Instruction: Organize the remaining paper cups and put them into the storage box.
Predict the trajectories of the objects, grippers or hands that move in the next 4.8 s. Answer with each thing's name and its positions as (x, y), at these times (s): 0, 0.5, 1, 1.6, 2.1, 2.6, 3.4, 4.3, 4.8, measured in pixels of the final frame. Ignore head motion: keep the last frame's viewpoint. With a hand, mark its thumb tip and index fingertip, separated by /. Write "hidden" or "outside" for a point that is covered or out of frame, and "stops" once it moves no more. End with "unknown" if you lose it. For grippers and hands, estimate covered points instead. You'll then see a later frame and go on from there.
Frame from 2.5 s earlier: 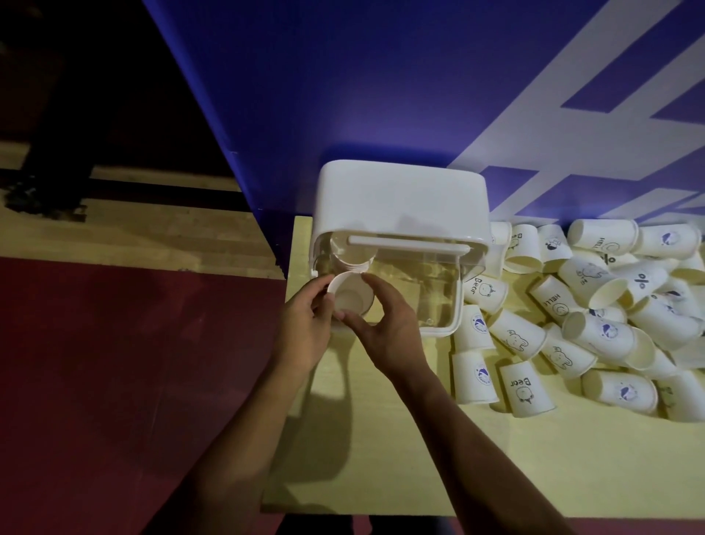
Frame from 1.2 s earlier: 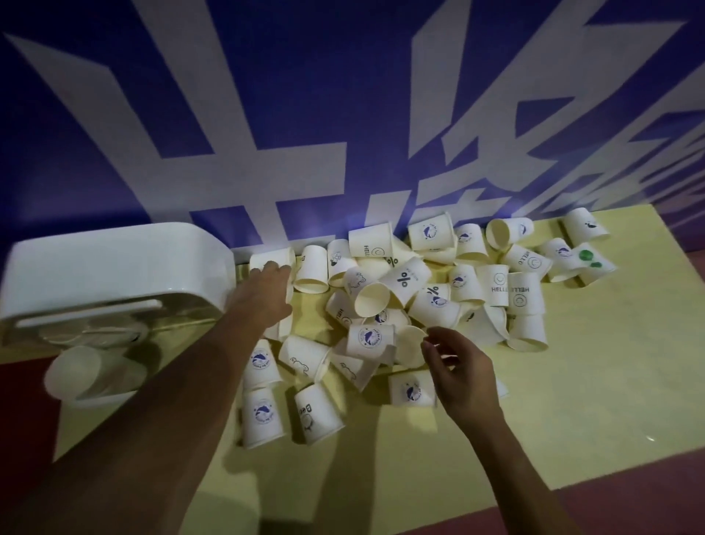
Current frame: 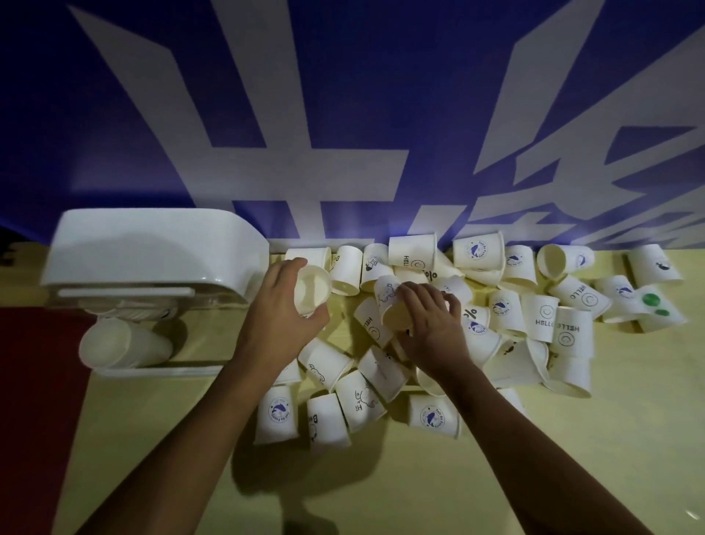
white paper cup: (310, 289) (225, 330) (16, 379) (57, 337) (122, 340) hidden hidden hidden hidden
white printed paper cup: (395, 306) (388, 299) (134, 367) (109, 354) (104, 357) (78, 344) (102, 343) stops
left hand: (324, 305)/(305, 264) (234, 356)/(208, 294) (10, 411)/outside (42, 364)/(18, 318) (119, 365)/(96, 315) (37, 346)/(56, 325) (47, 344)/(55, 324) (450, 292)/(441, 247) (426, 272)/(430, 238)
right hand: (399, 340)/(401, 293) (379, 328)/(392, 284) (86, 401)/(138, 345) (62, 385)/(109, 329) (54, 389)/(105, 333) (30, 379)/(78, 322) (85, 366)/(128, 324) (475, 330)/(475, 313) (514, 295)/(518, 283)

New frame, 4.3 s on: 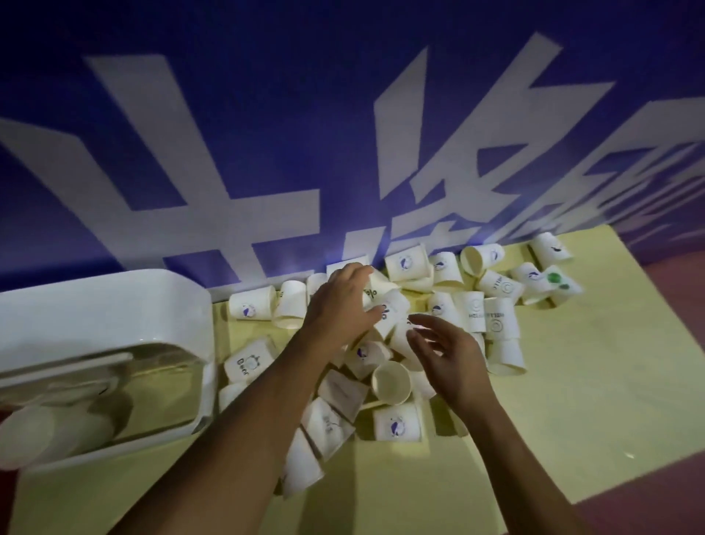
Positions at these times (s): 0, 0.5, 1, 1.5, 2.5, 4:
paper cup with hello smiley: (346, 267) (350, 272) (330, 297) (253, 324) outside hidden
paper cup with blue whale logo: (408, 264) (408, 264) (400, 262) (359, 281) (26, 465) outside
left hand: (385, 304)/(371, 265) (365, 290)/(363, 259) (354, 310)/(322, 275) (276, 342)/(242, 298) outside outside
right hand: (410, 333)/(408, 318) (440, 295)/(442, 285) (397, 274)/(415, 248) (347, 293)/(371, 264) outside/(36, 428) outside

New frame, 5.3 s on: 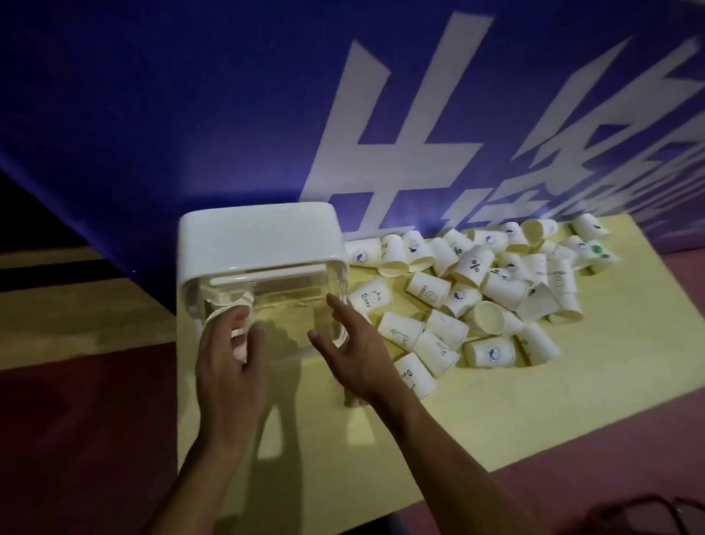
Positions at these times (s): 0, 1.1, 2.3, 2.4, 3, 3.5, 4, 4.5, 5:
paper cup with percent sign: (474, 265) (483, 271) (490, 257) (476, 262) (303, 331) (310, 319) (305, 321) hidden hidden
paper cup with blue whale logo: (504, 290) (504, 290) (533, 268) (533, 270) (374, 315) (371, 314) (334, 309) (314, 321) (308, 326)
left hand: (254, 325)/(251, 310) (484, 279)/(463, 262) (501, 258)/(466, 240) (494, 260)/(456, 240) (332, 346)/(298, 305) (333, 338)/(305, 303) (328, 345)/(291, 301) (283, 319)/(282, 307) (295, 330)/(288, 309)
right hand: (312, 328)/(332, 290) (519, 308)/(525, 270) (534, 283)/(550, 254) (530, 281)/(546, 251) (364, 326)/(380, 286) (355, 329)/(377, 287) (323, 327)/(341, 282) (298, 345)/(315, 303) (357, 331)/(358, 310)

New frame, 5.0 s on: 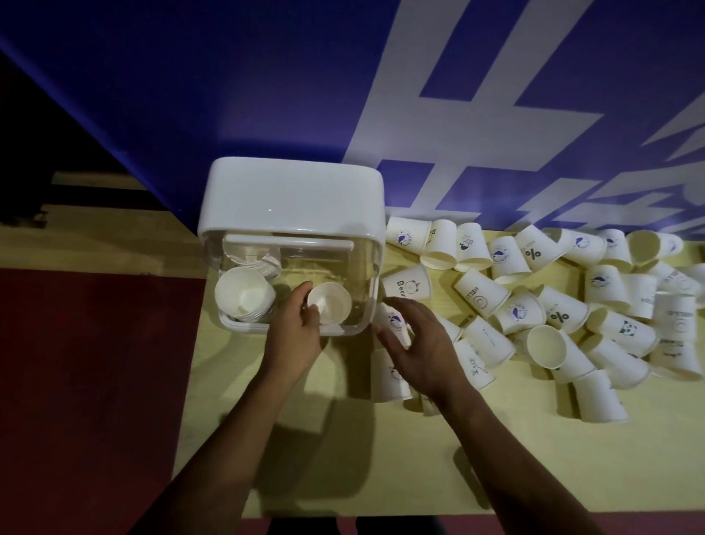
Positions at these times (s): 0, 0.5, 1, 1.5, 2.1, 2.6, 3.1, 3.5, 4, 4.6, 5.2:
paper cup with blue whale logo: (534, 413) (534, 413) (534, 413) (534, 413) (499, 472) (476, 425) (345, 314) (333, 304) (339, 302) hidden hidden
white paper cup: (544, 346) (544, 346) (544, 346) (545, 353) (521, 395) (426, 374) (273, 346) (288, 329) (308, 309) (333, 295) (336, 303)
left hand: (312, 305)/(311, 282) (387, 336)/(381, 305) (556, 371)/(543, 318) (558, 378)/(553, 329) (538, 425)/(532, 365) (449, 412)/(430, 341) (294, 373)/(262, 322) (303, 354)/(272, 307) (325, 333)/(292, 285) (344, 313)/(320, 269) (347, 320)/(325, 277)
right hand: (376, 324)/(385, 300) (500, 409)/(498, 388) (571, 416)/(576, 392) (539, 528)/(547, 442) (509, 508)/(535, 473) (463, 454)/(505, 402) (318, 339)/(356, 286) (312, 320)/(336, 281) (349, 310)/(360, 279) (350, 299)/(349, 277) (349, 308)/(354, 288)

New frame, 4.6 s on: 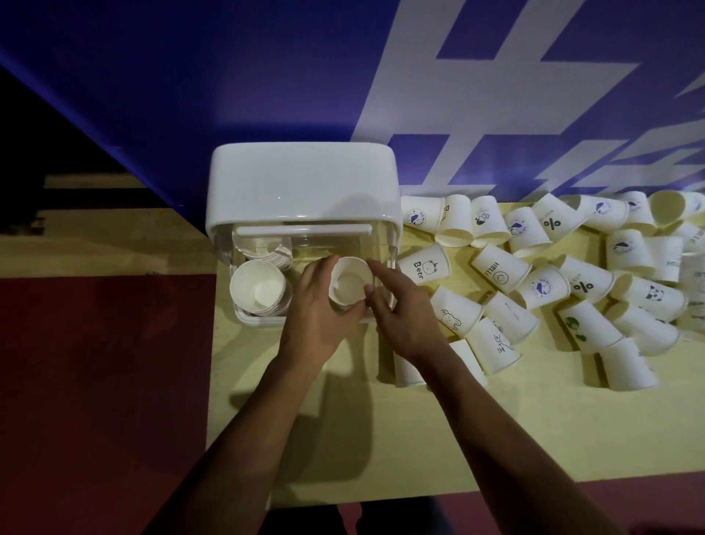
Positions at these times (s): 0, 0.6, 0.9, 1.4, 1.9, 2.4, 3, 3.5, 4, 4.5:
paper cup with percent sign: (557, 217) (557, 217) (557, 217) (557, 217) (564, 221) (575, 217) (559, 240) (476, 260) (344, 296) (305, 313)
paper cup with blue whale logo: (628, 250) (628, 250) (628, 250) (628, 250) (628, 250) (629, 253) (611, 249) (597, 237) (448, 283) (367, 282)
left hand: (365, 300)/(336, 257) (367, 308)/(340, 265) (382, 315)/(344, 267) (606, 286)/(593, 242) (572, 242)/(595, 209) (594, 237)/(604, 194) (593, 262)/(575, 213) (519, 290)/(473, 233) (372, 327)/(328, 268) (331, 337)/(285, 286)
right hand: (370, 285)/(367, 262) (369, 295)/(372, 274) (394, 295)/(399, 271) (638, 309)/(636, 291) (702, 283)/(698, 269) (652, 269)/(652, 258) (605, 263)/(622, 225) (594, 250)/(619, 215) (434, 303)/(463, 250) (344, 310)/(375, 255)

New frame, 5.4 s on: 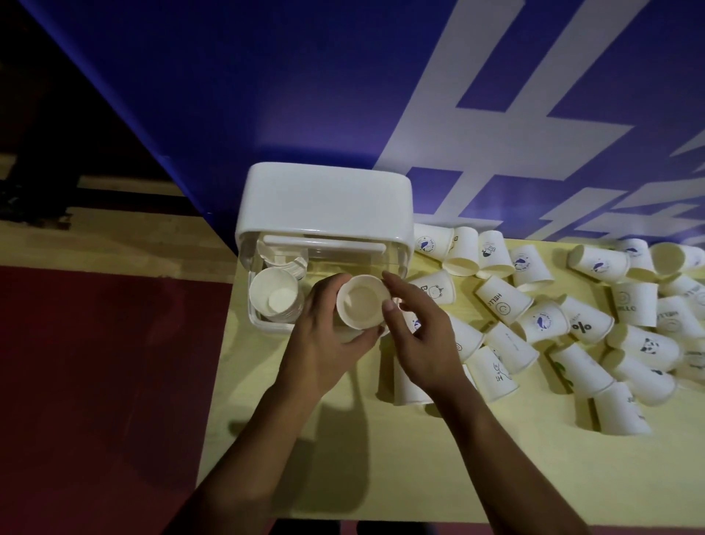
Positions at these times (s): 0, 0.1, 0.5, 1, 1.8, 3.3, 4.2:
paper cup with percent sign: (362, 302) (366, 302) (361, 301) (360, 304) (384, 300) (384, 300) hidden
paper cup with blue whale logo: (530, 267) (530, 267) (530, 267) (530, 267) (535, 269) (532, 269) (350, 302)
paper cup with blue whale logo: (599, 263) (599, 263) (599, 263) (599, 263) (599, 263) (634, 268) (424, 331)
left hand: (380, 327)/(350, 277) (383, 325)/(352, 277) (374, 321)/(352, 280) (381, 323)/(349, 277) (572, 291)/(580, 251) (598, 276)/(563, 242) (374, 328)/(342, 283)
right hand: (388, 299)/(386, 276) (387, 301)/(386, 277) (378, 305)/(376, 280) (389, 303)/(395, 278) (675, 308)/(664, 297) (629, 282)/(657, 245) (406, 348)/(435, 301)

